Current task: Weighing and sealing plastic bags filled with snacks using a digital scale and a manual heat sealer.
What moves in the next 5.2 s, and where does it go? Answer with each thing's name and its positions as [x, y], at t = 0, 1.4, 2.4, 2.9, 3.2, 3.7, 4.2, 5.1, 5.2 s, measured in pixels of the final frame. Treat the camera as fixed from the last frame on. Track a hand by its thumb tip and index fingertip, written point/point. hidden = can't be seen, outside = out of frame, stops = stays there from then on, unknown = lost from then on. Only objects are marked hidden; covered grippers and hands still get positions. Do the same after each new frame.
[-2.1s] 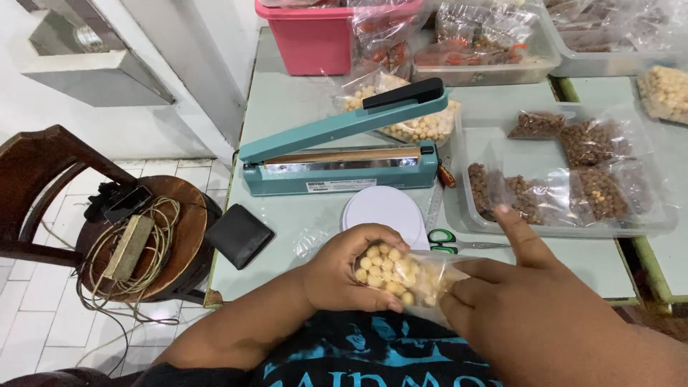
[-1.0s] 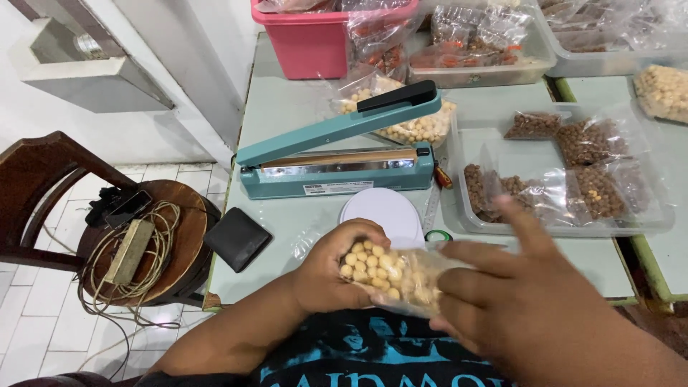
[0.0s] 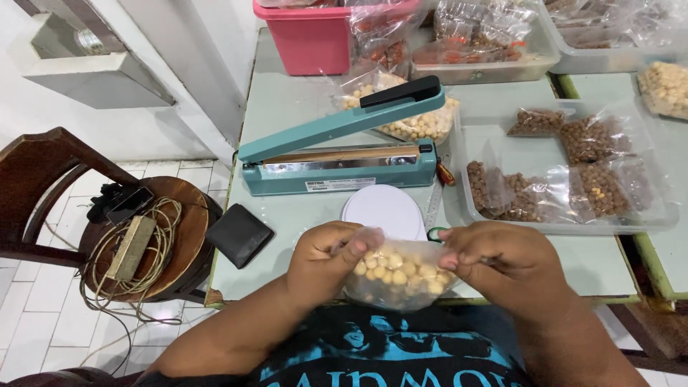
clear bag of pale round snacks: [399, 273] [418, 271] [414, 292] [421, 294] [417, 276] [395, 255] [396, 256] [377, 232] [376, 230]
left hand: [364, 245]/[377, 236] [417, 325]/[376, 272] [382, 302]/[401, 292] [405, 334]/[397, 295] [404, 297]/[399, 262] [377, 287]/[354, 172] [351, 218]/[375, 218] [336, 161]/[347, 173] [337, 157]/[349, 169]
right hand: [447, 271]/[461, 270] [465, 305]/[448, 229] [432, 301]/[415, 248] [428, 300]/[414, 246] [451, 275]/[423, 248] [457, 247]/[425, 233] [465, 226]/[429, 220] [417, 154]/[418, 169] [415, 152]/[420, 170]

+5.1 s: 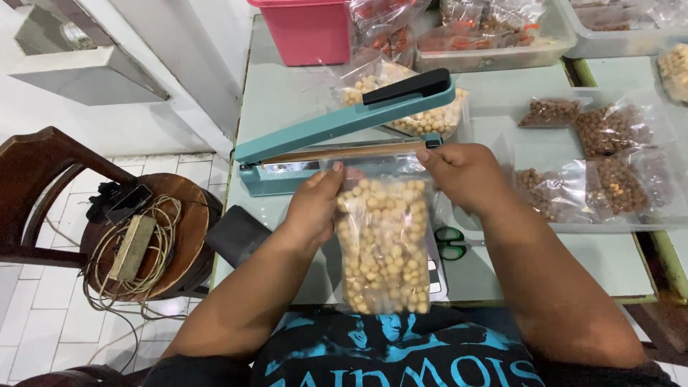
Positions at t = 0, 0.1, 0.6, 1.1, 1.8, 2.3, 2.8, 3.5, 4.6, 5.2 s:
clear bag of pale round snacks: [384, 236] [383, 233] [383, 226] [381, 221] [381, 219] [377, 222] stops
left hand: [339, 163]/[351, 175] [340, 158]/[353, 170] [341, 151]/[351, 163] [328, 150]/[342, 161] [346, 159]/[350, 167] [337, 157]/[342, 169] [328, 160]/[348, 172] [330, 168]/[324, 155] [346, 182]/[343, 153] [319, 168]/[320, 152]
right hand: [426, 152]/[427, 168] [423, 149]/[428, 167] [398, 139]/[408, 144] [355, 149]/[366, 151] [357, 145]/[362, 145] [356, 152]/[368, 155] [351, 145]/[360, 142] [349, 135]/[361, 138] [366, 162]/[352, 151] [370, 159]/[349, 144]

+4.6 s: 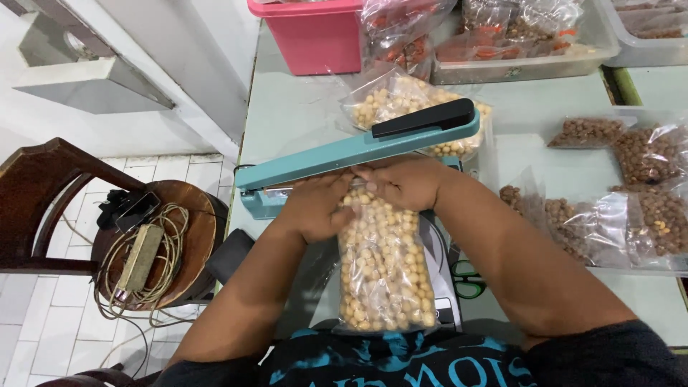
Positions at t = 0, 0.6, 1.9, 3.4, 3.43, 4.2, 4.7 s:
left hand: [353, 212]/[351, 177] [325, 193]/[327, 174] [315, 203]/[313, 218] [339, 122]/[342, 141] [338, 119]/[341, 133] [348, 178]/[362, 165] [339, 165]/[351, 164]
right hand: [375, 192]/[361, 176] [380, 190]/[358, 171] [380, 188]/[360, 172] [384, 156]/[365, 165] [384, 156]/[366, 166] [385, 164]/[367, 160] [469, 72]/[434, 77]

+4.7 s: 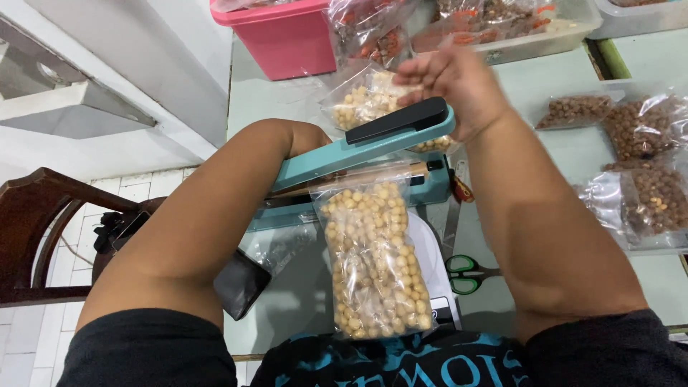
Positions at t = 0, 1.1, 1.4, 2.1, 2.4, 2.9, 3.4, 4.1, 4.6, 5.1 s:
teal manual heat sealer: [339, 172] [341, 188] [340, 188] [335, 192] stops
left hand: [320, 175]/[333, 172] [326, 193]/[335, 182] [328, 177]/[332, 173] [391, 163]/[371, 171] [390, 152]/[370, 176] [393, 157]/[368, 177] [395, 157]/[367, 176] [393, 158]/[366, 176] [394, 174]/[368, 171] [392, 188]/[367, 168]
right hand: [438, 70]/[404, 78] [400, 141]/[413, 155] [398, 145]/[408, 157] [388, 149]/[402, 156] [386, 153]/[399, 157] [390, 154]/[402, 156] [386, 150]/[403, 156] [384, 151]/[401, 153] [388, 151]/[400, 153] [390, 147]/[399, 152]

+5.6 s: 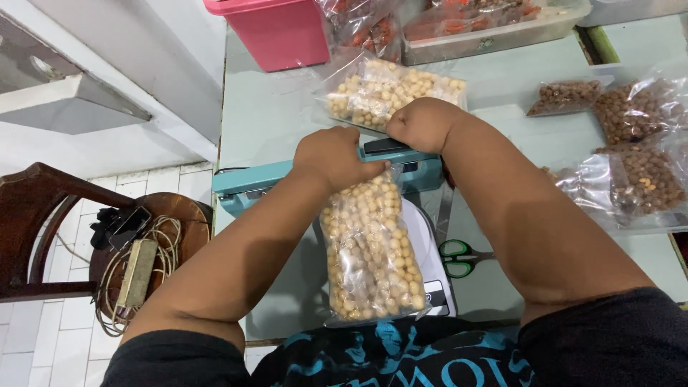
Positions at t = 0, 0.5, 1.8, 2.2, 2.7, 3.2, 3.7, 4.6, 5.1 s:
left hand: [389, 164]/[353, 153] [381, 161]/[351, 154] [338, 172]/[301, 164] [294, 194]/[276, 164] [250, 274]/[213, 252] [266, 288]/[243, 266] [268, 293]/[260, 285] [265, 296]/[262, 291] [267, 294]/[264, 289]
right hand: [387, 128]/[397, 135] [384, 129]/[395, 135] [383, 130]/[398, 137] [383, 126]/[394, 133] [384, 124]/[409, 145] [385, 122]/[407, 142] [389, 118]/[415, 138] [390, 113]/[421, 130] [409, 48]/[438, 85]

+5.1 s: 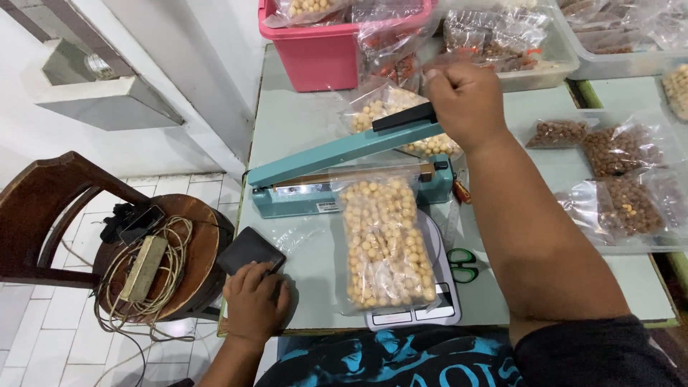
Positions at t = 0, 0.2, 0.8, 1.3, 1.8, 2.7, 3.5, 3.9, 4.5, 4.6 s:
clear bag of pale round snacks: [386, 240] [386, 240] [388, 240] [387, 240] [385, 239] [376, 246] [375, 262] [370, 255] [365, 245] [363, 247]
left hand: [283, 284]/[281, 279] [283, 285]/[282, 278] [285, 284]/[283, 277] [285, 283]/[284, 277] [299, 260]/[300, 251] [352, 235]/[348, 206] [319, 207]/[336, 210] [310, 196]/[324, 202] [319, 180]/[329, 188] [319, 179]/[329, 188]
right hand: [434, 74]/[457, 104] [487, 90]/[474, 88] [414, 162]/[415, 162] [416, 163]/[419, 164] [421, 174]/[441, 198] [405, 175]/[397, 177] [417, 199]/[412, 203] [408, 181]/[405, 188] [378, 170]/[384, 170] [367, 174]/[375, 174]

